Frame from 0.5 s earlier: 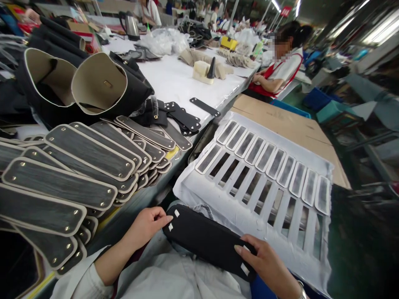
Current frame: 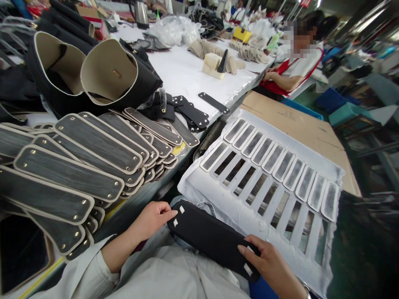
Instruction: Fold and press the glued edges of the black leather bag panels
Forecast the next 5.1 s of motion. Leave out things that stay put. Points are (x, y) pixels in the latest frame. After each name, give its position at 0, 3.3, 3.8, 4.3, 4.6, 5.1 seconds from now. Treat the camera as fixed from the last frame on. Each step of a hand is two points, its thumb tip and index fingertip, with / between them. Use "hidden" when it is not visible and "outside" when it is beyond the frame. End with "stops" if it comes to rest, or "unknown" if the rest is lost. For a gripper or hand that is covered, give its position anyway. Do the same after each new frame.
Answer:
black leather bag with oval base panel: (213, 241) (217, 242) (216, 243) (224, 245) (214, 237) (214, 242)
right hand: (239, 244)/(241, 253) (258, 262)/(261, 275) (255, 262)/(260, 274) (252, 259)/(263, 276) (254, 258)/(259, 271) (252, 259)/(261, 272)

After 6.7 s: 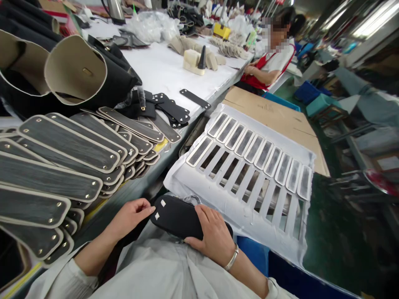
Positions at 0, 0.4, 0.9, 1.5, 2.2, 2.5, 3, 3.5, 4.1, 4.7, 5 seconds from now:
black leather bag with oval base panel: (187, 220) (183, 218) (182, 217) (178, 216) (174, 214) (173, 213) (171, 214) (175, 215) (182, 221) (187, 218) (187, 217)
left hand: (156, 207)/(148, 215) (158, 204)/(150, 213) (158, 202)/(149, 212) (157, 203)/(149, 211) (154, 204)/(146, 211) (154, 204)/(146, 210) (153, 204)/(146, 206) (153, 207)/(149, 207) (162, 228)/(161, 219) (164, 226)/(166, 215) (176, 231)/(180, 215)
right hand: (187, 239)/(194, 207) (185, 236)/(190, 206) (182, 233)/(189, 205) (172, 230)/(181, 201) (168, 226)/(174, 199) (167, 226)/(174, 199) unknown

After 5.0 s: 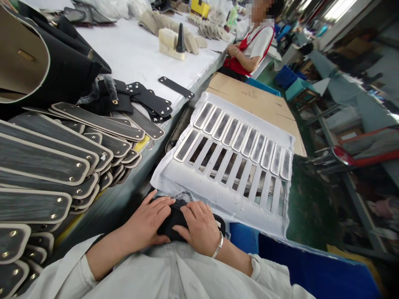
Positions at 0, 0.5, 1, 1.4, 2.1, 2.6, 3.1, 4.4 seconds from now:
black leather bag with oval base panel: (177, 219) (174, 223) (177, 224) (178, 226) (179, 224) (178, 229) (180, 230) (175, 219)
left hand: (166, 236)/(169, 219) (169, 234)/(173, 216) (169, 235)/(172, 217) (169, 236)/(171, 218) (171, 232)/(171, 222) (171, 231)/(179, 216) (172, 229)/(183, 211) (181, 250)/(182, 233)
right hand: (174, 227)/(181, 212) (174, 215)/(180, 213) (174, 206)/(181, 212) (173, 204)/(182, 212) (181, 239)/(183, 215) (184, 230)/(183, 214) (186, 230)/(183, 212) (182, 226)/(182, 221)

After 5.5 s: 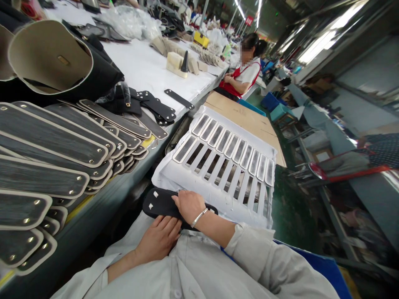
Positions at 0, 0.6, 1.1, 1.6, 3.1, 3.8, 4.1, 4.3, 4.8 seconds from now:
black leather bag with oval base panel: (172, 206) (175, 209) (178, 208) (184, 206) (177, 206) (190, 212) (192, 212) (189, 210) (181, 211)
left hand: (178, 232)/(182, 223) (175, 228)/(181, 222) (164, 224)/(168, 221) (180, 206)/(177, 190) (152, 195)/(153, 188) (186, 227)/(191, 199) (194, 225)/(198, 199) (194, 221)/(196, 198) (162, 206)/(166, 187)
right hand: (173, 197)/(180, 199) (172, 195)/(181, 201) (187, 203)/(191, 203) (190, 199)/(192, 200) (167, 220)/(167, 195) (214, 224)/(214, 206) (219, 217)/(215, 206) (218, 213)/(213, 206) (194, 221)/(197, 200)

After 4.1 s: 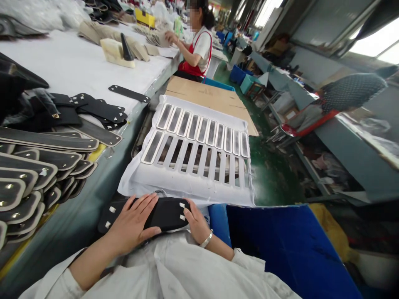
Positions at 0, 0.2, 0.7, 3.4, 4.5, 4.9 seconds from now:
black leather bag with oval base panel: (156, 214) (153, 213) (144, 218) hidden (38, 242) (40, 248)
left hand: (159, 227)/(160, 198) (159, 223)/(159, 198) (119, 220)/(122, 197) unknown
right hand: (187, 209)/(183, 198) (186, 205)/(182, 199) (159, 223)/(162, 199) unknown

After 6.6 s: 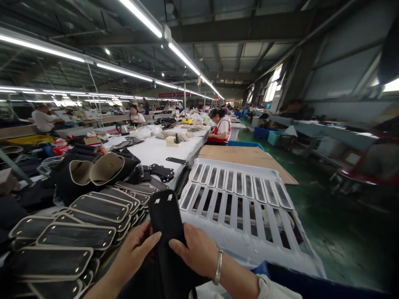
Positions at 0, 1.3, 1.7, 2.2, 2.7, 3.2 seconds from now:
black leather bag with oval base panel: (170, 245) (171, 248) (171, 252) (171, 258) stops
right hand: (172, 241)/(180, 239) (173, 213)/(178, 222) (177, 212)/(179, 223) (173, 230)/(177, 234) (177, 256)/(180, 265) (174, 270)/(184, 274)

